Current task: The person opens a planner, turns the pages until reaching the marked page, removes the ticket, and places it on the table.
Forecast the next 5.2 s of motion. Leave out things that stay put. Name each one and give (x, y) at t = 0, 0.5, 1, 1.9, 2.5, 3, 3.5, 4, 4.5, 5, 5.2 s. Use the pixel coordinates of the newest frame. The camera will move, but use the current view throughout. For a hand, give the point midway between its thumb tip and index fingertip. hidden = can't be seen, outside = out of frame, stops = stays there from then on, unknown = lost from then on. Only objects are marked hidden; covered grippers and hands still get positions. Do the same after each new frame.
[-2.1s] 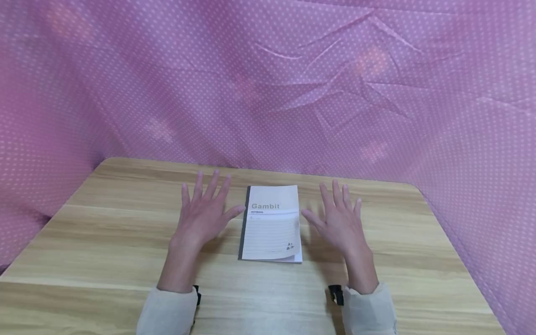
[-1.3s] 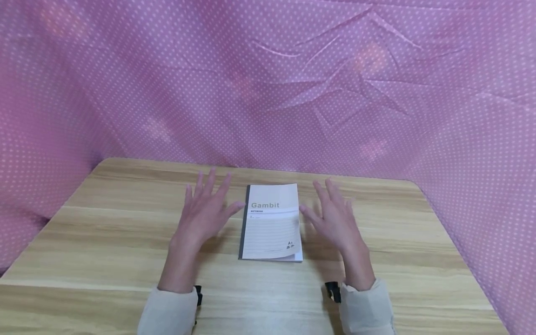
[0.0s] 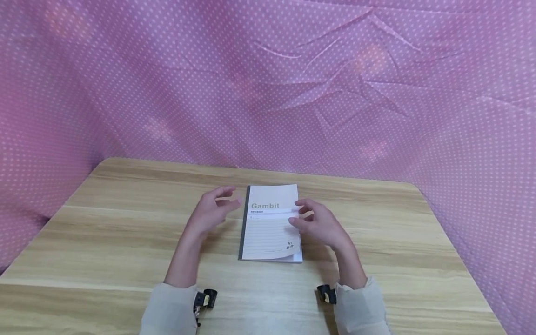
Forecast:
left hand: (235, 193) (238, 199) (241, 201) (246, 202) (247, 204) (250, 196) (259, 197) (262, 198) (261, 200) (259, 199) (255, 198)
right hand: (288, 211) (293, 211) (292, 213) (289, 209) (283, 210) (275, 210) (262, 209) (256, 210) (256, 209) (257, 209) (261, 208)

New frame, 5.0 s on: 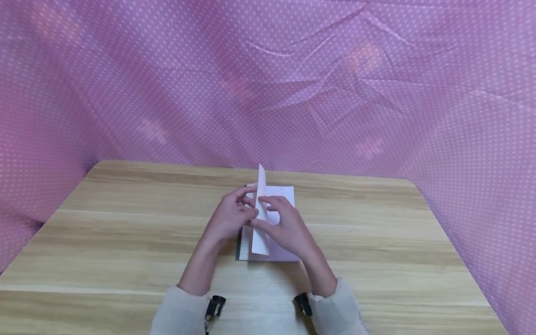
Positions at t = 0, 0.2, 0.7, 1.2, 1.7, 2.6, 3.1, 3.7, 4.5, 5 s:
white Gambit notebook planner: (265, 218) (263, 215) (262, 221) (254, 223) (249, 221) (244, 221) stops
left hand: (254, 199) (250, 198) (235, 197) (218, 198) (206, 197) (193, 200) stops
right hand: (252, 209) (256, 208) (277, 201) (282, 194) (281, 188) (282, 194) stops

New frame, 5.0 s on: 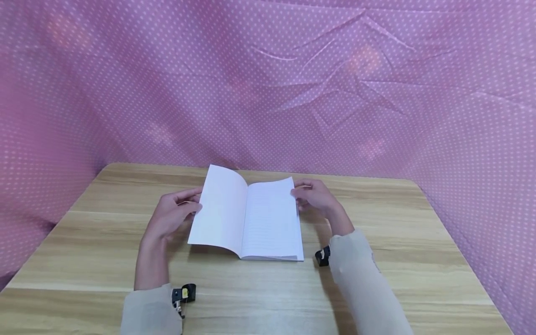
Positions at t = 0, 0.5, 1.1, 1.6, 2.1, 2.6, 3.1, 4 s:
right hand: (287, 190) (283, 183) (272, 176) (256, 176) (241, 175) (224, 177) (216, 176) (222, 178)

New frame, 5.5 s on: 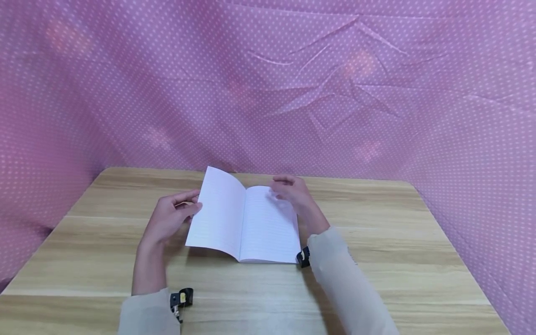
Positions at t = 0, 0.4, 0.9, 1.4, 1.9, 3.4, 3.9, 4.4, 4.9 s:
right hand: (268, 182) (271, 185) (276, 193) (276, 195) (277, 197) (281, 187) (276, 180) (267, 178) (252, 178)

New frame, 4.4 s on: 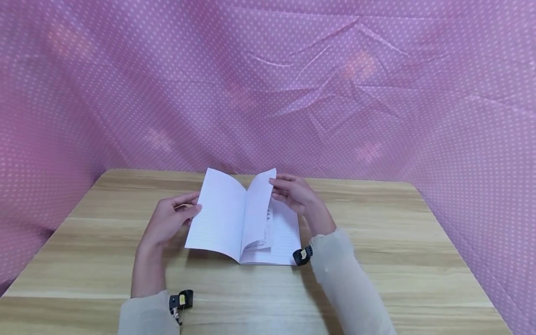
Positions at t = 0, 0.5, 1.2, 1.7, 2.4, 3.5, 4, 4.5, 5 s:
right hand: (268, 180) (252, 180) (234, 182) (223, 185) (216, 185) (214, 185) (228, 180) (246, 177) (264, 176)

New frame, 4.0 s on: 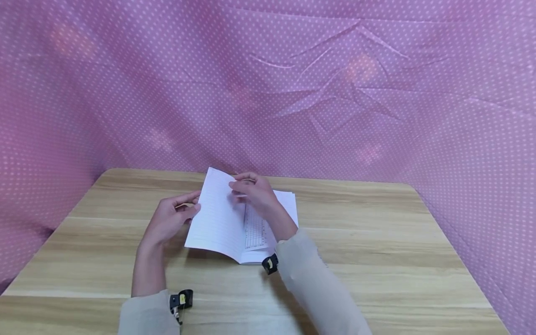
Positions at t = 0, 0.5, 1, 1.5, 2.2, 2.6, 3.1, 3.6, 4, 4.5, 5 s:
printed paper ticket: (255, 226) (255, 226) (255, 226) (255, 226) (255, 226) (255, 226) (266, 226) (271, 225) (273, 222) (281, 216) (287, 210)
right hand: (229, 181) (247, 178) (265, 177) (278, 180) (275, 190) (269, 197) (266, 200) (269, 198) (271, 194) (278, 191) (287, 186)

